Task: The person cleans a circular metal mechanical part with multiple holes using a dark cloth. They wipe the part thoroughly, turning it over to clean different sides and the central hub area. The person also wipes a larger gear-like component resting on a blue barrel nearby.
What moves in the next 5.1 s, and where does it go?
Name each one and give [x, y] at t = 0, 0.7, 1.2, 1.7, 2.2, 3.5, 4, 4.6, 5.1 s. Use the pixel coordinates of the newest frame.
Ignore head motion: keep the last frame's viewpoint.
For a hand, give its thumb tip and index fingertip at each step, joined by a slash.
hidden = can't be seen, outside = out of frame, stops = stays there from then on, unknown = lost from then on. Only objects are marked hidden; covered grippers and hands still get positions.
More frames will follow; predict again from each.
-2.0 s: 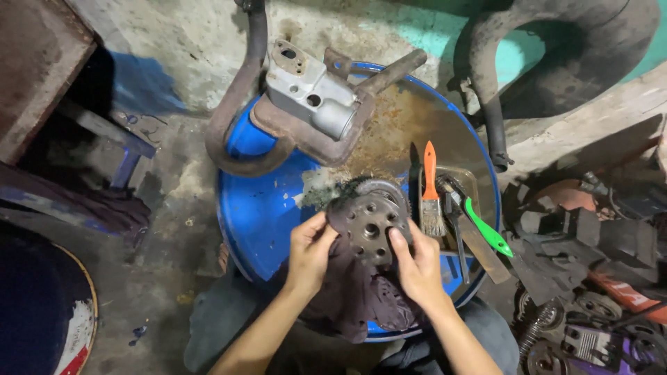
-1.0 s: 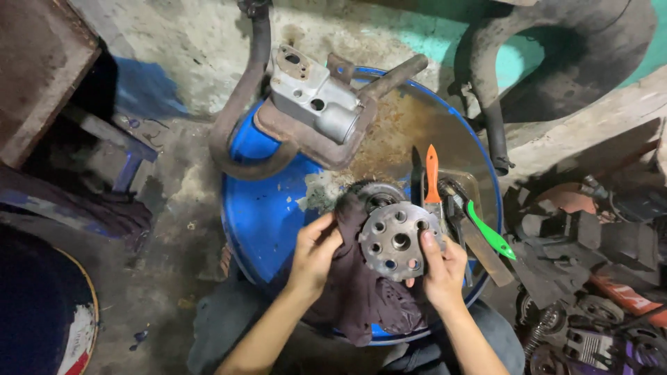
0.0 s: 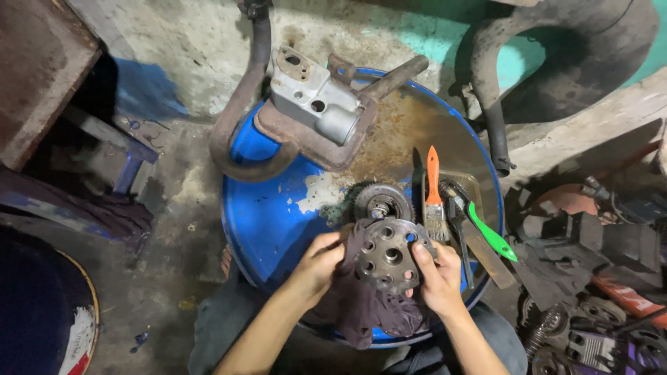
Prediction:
round metal plate with holes and central hub: [393, 255] [394, 255] [403, 251] [407, 247] [409, 250] [432, 256] [434, 259] [413, 254] [404, 262]
left hand: [347, 248]/[349, 238] [349, 251]/[361, 239] [354, 261]/[388, 244] [365, 266]/[377, 237] [367, 270]/[382, 247] [358, 246]/[357, 231] [357, 239]/[347, 235] [354, 263]/[367, 226] [362, 274]/[373, 251]
right hand: [417, 248]/[406, 254] [421, 243]/[409, 251] [419, 233]/[396, 239] [420, 233]/[404, 242] [428, 235]/[407, 242] [446, 233]/[419, 264] [444, 234]/[428, 273] [426, 236]/[393, 262] [412, 245]/[383, 263]

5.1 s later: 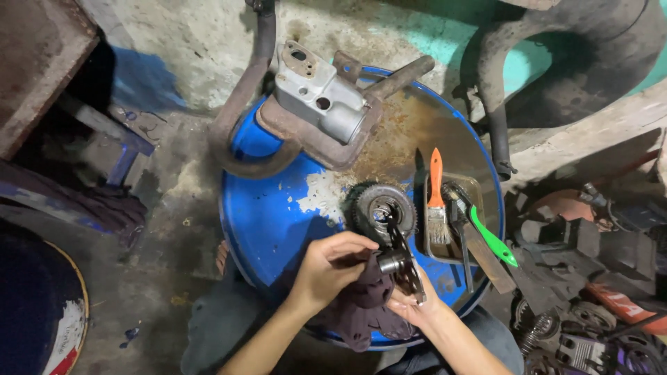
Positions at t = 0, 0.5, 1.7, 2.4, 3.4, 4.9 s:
round metal plate with holes and central hub: [402, 261] [398, 268] [413, 261] [401, 266] [396, 270] [398, 279]
left hand: [361, 273]/[373, 250] [362, 273]/[362, 263] [355, 251]/[353, 269] [370, 268]/[371, 260] [367, 274]/[363, 262] [366, 276]/[367, 267]
right hand: [410, 245]/[380, 262] [408, 262]/[393, 221] [424, 289]/[414, 213] [398, 302]/[403, 223] [390, 311]/[400, 228] [378, 316]/[404, 236]

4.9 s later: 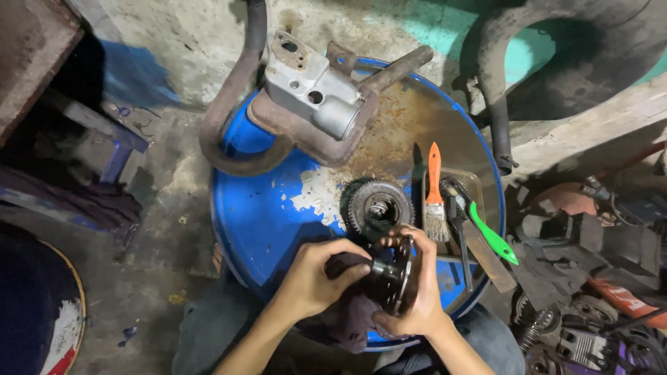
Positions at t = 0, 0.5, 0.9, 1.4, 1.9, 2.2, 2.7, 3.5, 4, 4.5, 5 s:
round metal plate with holes and central hub: [397, 275] [402, 268] [399, 273] [394, 264] [405, 264] [395, 268] [391, 270] [393, 267] [389, 271] [403, 223] [407, 226]
dark purple cloth: [350, 307] [358, 309] [355, 310] [358, 312] [356, 305] [357, 307] [355, 310] [347, 313] [347, 295] [355, 287] [357, 287]
left hand: [365, 273]/[366, 263] [370, 271]/[377, 259] [367, 280]/[370, 266] [363, 273]/[363, 259] [367, 263]/[371, 254] [363, 277]/[367, 263] [364, 272]/[365, 261] [361, 278]/[372, 263] [356, 249]/[361, 249] [374, 212]/[384, 216] [386, 223]/[385, 217]
right hand: [377, 312]/[403, 232] [391, 305]/[409, 224] [387, 316]/[401, 231] [407, 283]/[381, 223] [402, 305]/[412, 218] [391, 305]/[396, 224] [384, 310]/[393, 224] [422, 251]/[373, 242] [371, 297]/[379, 259] [430, 210]/[388, 200] [435, 228]/[391, 195]

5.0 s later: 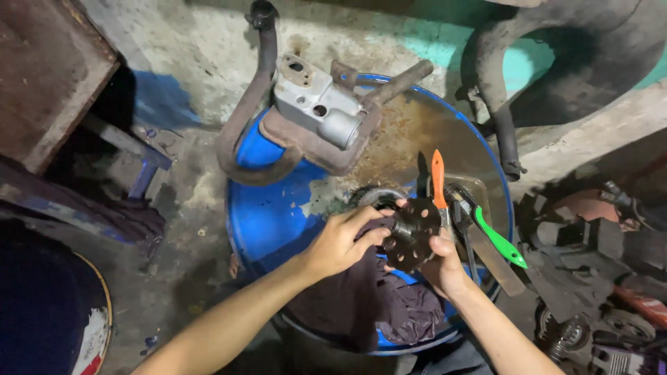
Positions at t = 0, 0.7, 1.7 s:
round metal plate with holes and central hub: [411, 233] [434, 224] [403, 231]
left hand: [389, 230]/[389, 225] [359, 209]/[372, 194] [382, 227]/[391, 226]
right hand: [437, 234]/[396, 204] [461, 240]/[431, 184] [444, 204]/[385, 212]

